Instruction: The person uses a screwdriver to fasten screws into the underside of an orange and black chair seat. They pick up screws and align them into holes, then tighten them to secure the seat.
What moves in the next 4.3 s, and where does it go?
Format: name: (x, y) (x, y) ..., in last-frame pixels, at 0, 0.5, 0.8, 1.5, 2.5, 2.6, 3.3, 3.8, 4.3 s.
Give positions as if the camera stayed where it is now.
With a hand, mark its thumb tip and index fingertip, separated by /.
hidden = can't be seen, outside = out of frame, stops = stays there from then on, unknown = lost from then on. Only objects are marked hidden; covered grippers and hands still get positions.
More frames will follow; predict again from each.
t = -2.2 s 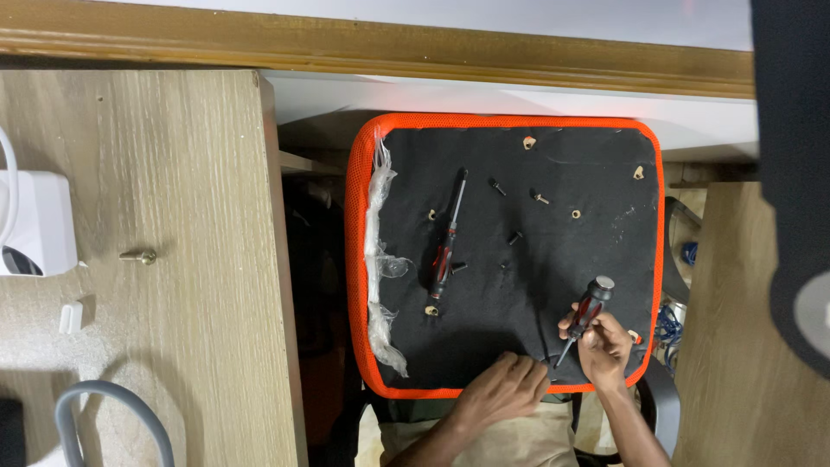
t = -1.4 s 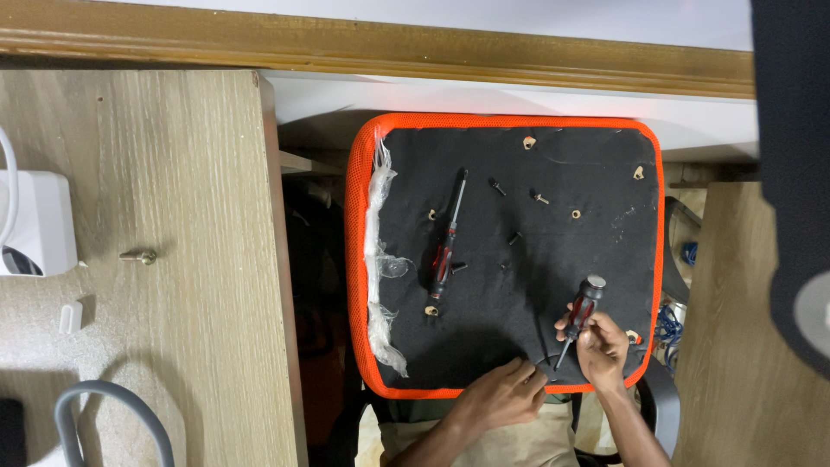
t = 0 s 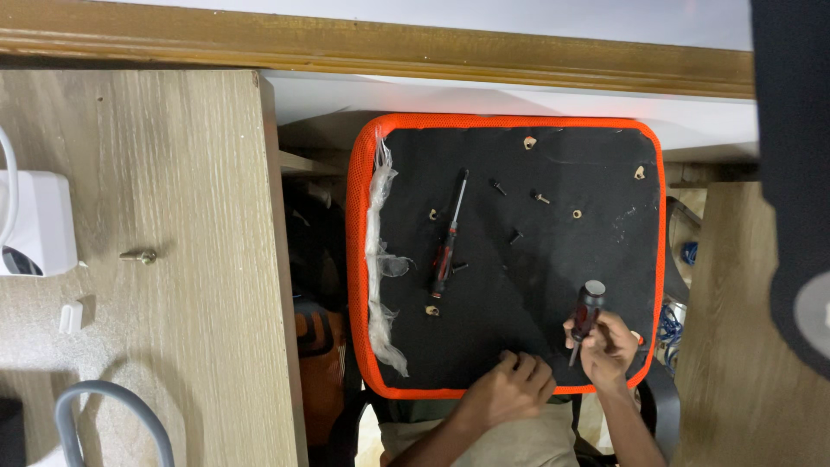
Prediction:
red and black screwdriver with silver cap: (586, 314) (584, 312) (580, 312) (576, 312) (569, 310) (568, 312) (564, 311) (563, 312) (613, 309)
left hand: (540, 384)/(532, 376) (532, 381)/(520, 375) (536, 370)/(515, 372) (531, 374)/(517, 373) (535, 376)/(521, 377) (538, 376)/(516, 377) (534, 402)/(534, 394) (544, 369)/(527, 373) (500, 279)/(507, 260)
right hand: (591, 339)/(590, 312) (589, 337)/(591, 308) (586, 339)/(585, 308) (584, 339)/(584, 311) (576, 336)/(573, 310) (574, 336)/(571, 309) (572, 334)/(569, 308) (571, 334)/(569, 308) (606, 328)/(601, 301)

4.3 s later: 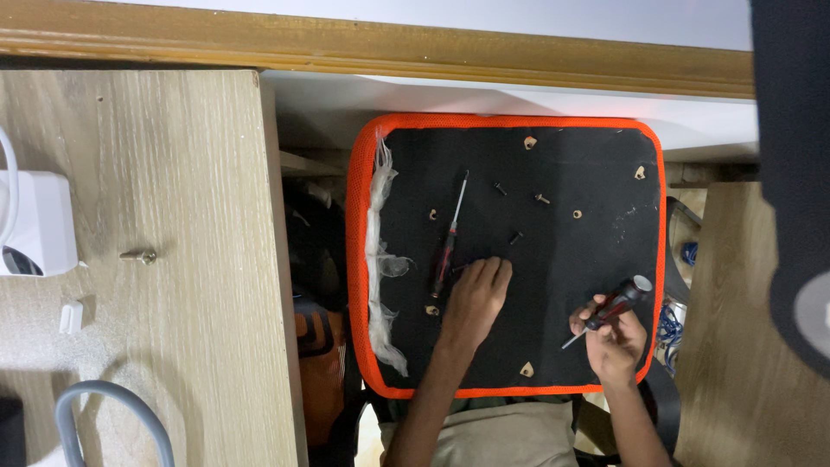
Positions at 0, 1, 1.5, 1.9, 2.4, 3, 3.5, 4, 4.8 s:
red and black screwdriver with silver cap: (612, 309) (579, 303) (678, 329) (684, 353) (688, 373) (673, 381) (683, 383) (677, 388) (685, 391)
orange and black chair seat: (508, 254) (508, 254) (506, 257) (486, 262) (480, 262) (480, 262) (479, 262) (478, 262) (486, 261)
left hand: (500, 279)/(506, 260) (515, 290)/(518, 269) (596, 343)/(627, 321) (613, 348)/(619, 333) (612, 351)/(627, 345) (612, 352)/(619, 345) (626, 357)/(628, 350) (622, 352)/(621, 347) (626, 361)/(637, 356)
right hand: (605, 328)/(600, 301) (582, 324)/(572, 300) (662, 341)/(670, 318) (664, 357)/(677, 335) (659, 374)/(679, 357) (655, 384)/(680, 364) (679, 397)/(669, 365) (663, 392)/(666, 366) (692, 403)/(677, 376)

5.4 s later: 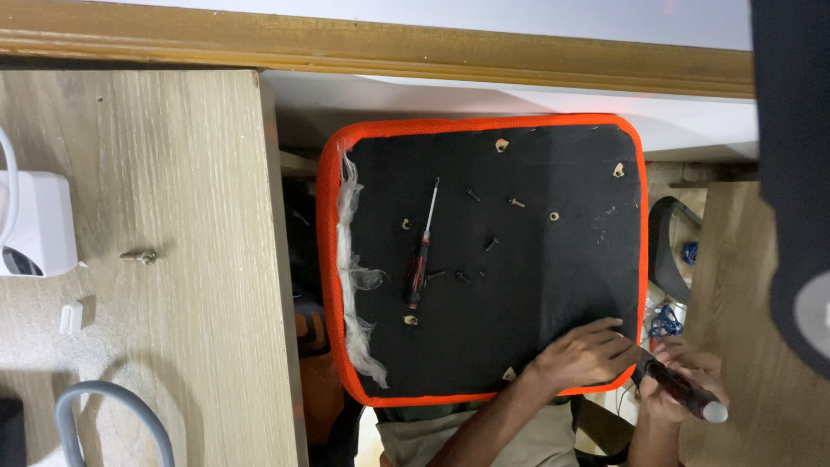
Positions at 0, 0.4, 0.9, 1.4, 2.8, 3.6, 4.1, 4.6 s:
red and black screwdriver with silver cap: (673, 383) (670, 387) (689, 392) (691, 388) (688, 385) (689, 388) (703, 393) (704, 409)
orange and black chair seat: (486, 259) (487, 260) (488, 259) (488, 259) (488, 261) (488, 261) (492, 265) (498, 275)
left hand: (631, 356)/(637, 350) (631, 358)/(638, 350) (631, 354)/(636, 354) (626, 358)/(646, 348) (622, 354)/(635, 348) (621, 356)/(637, 353) (637, 361)/(644, 356) (622, 371)/(648, 369)
right hand: (656, 372)/(683, 367) (665, 376)/(676, 367) (665, 386)/(688, 364) (681, 403)/(688, 369) (676, 388)/(689, 361) (676, 383)/(693, 366) (691, 398)/(691, 367) (686, 402)/(703, 388)

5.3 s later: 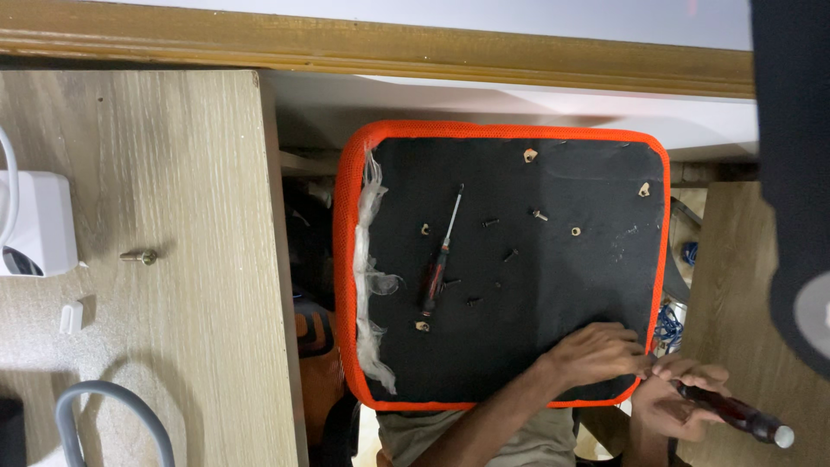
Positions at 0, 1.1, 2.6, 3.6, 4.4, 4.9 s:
red and black screwdriver with silver cap: (722, 406) (720, 414) (728, 398) (726, 404) (724, 397) (687, 382)
orange and black chair seat: (502, 267) (510, 273) (531, 265) (509, 265) (513, 264) (499, 267)
left hand: (641, 377)/(645, 366) (636, 373)/(643, 369) (638, 378)/(655, 376) (636, 365)/(630, 364) (641, 364)/(631, 363) (626, 357)/(625, 353)
right hand: (727, 418)/(692, 378) (714, 432)/(696, 396) (745, 422)/(706, 383) (715, 412)/(717, 388) (707, 408)/(721, 372) (684, 398)/(675, 369)

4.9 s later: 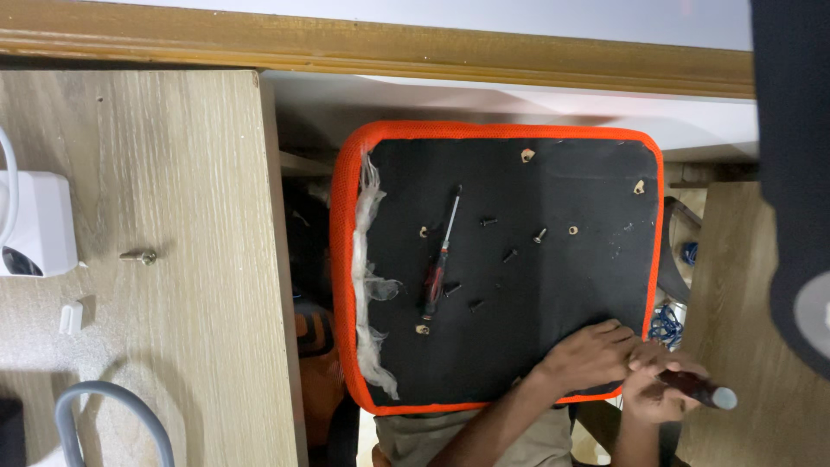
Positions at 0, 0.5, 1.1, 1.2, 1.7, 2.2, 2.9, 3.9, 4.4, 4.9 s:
red and black screwdriver with silver cap: (686, 383) (689, 389) (662, 385) (663, 392) (695, 382) (696, 381) (691, 384) (673, 387) (650, 380) (671, 373)
orange and black chair seat: (499, 267) (482, 273) (463, 273) (465, 273) (473, 272) (473, 272) (472, 271) (461, 272) (459, 273) (488, 271)
left hand: (626, 357)/(625, 353) (614, 356)/(611, 353) (607, 353)/(608, 347) (609, 349)/(607, 344) (617, 349)/(614, 348) (613, 348)/(615, 344) (614, 351)/(615, 345) (603, 349)/(609, 340) (599, 348)/(605, 339) (620, 350)/(626, 343)
right hand: (683, 399)/(675, 369) (678, 401)/(680, 371) (667, 392)/(647, 362) (672, 388)/(655, 360) (687, 391)/(680, 362) (679, 378)/(694, 363) (679, 392)/(676, 363) (664, 395)/(652, 365) (646, 384)/(633, 356) (662, 384)/(659, 355)

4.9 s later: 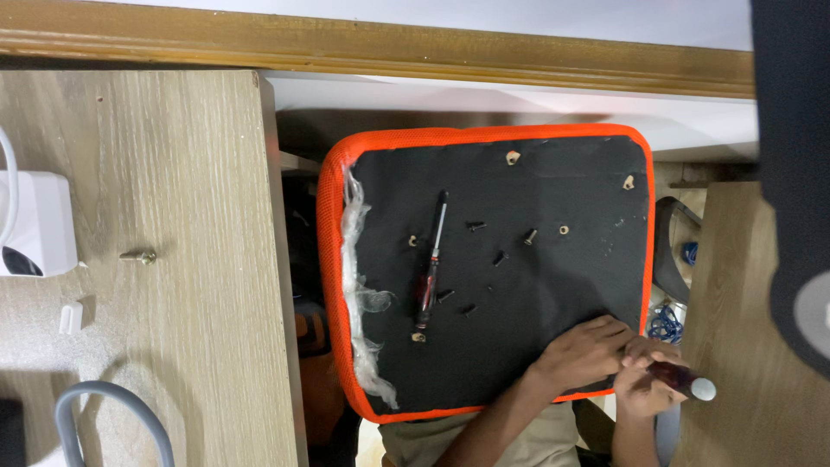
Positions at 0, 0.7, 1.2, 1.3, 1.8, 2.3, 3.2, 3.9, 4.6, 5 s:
red and black screwdriver with silver cap: (673, 375) (707, 377) (719, 426) (728, 429) (731, 437) (742, 440) (767, 421) (761, 426) (744, 417) (740, 401)
orange and black chair seat: (489, 272) (516, 272) (516, 277) (523, 277) (530, 273) (560, 266) (550, 264) (533, 264) stops
left hand: (622, 352)/(627, 345) (636, 363)/(648, 355) (638, 371)/(642, 368) (646, 372)/(651, 370) (647, 375)/(653, 370) (664, 384)/(673, 381) (652, 373)/(668, 372) (644, 370)/(655, 370) (650, 374)/(663, 368) (653, 370)/(657, 369)
right hand: (664, 386)/(660, 357) (700, 384)/(689, 367) (751, 409)/(683, 412) (750, 403)/(683, 413) (746, 405)/(692, 416) (770, 414)/(709, 427) (802, 433)/(758, 409) (798, 443)/(754, 413) (772, 432)/(714, 395) (746, 416)/(747, 384)

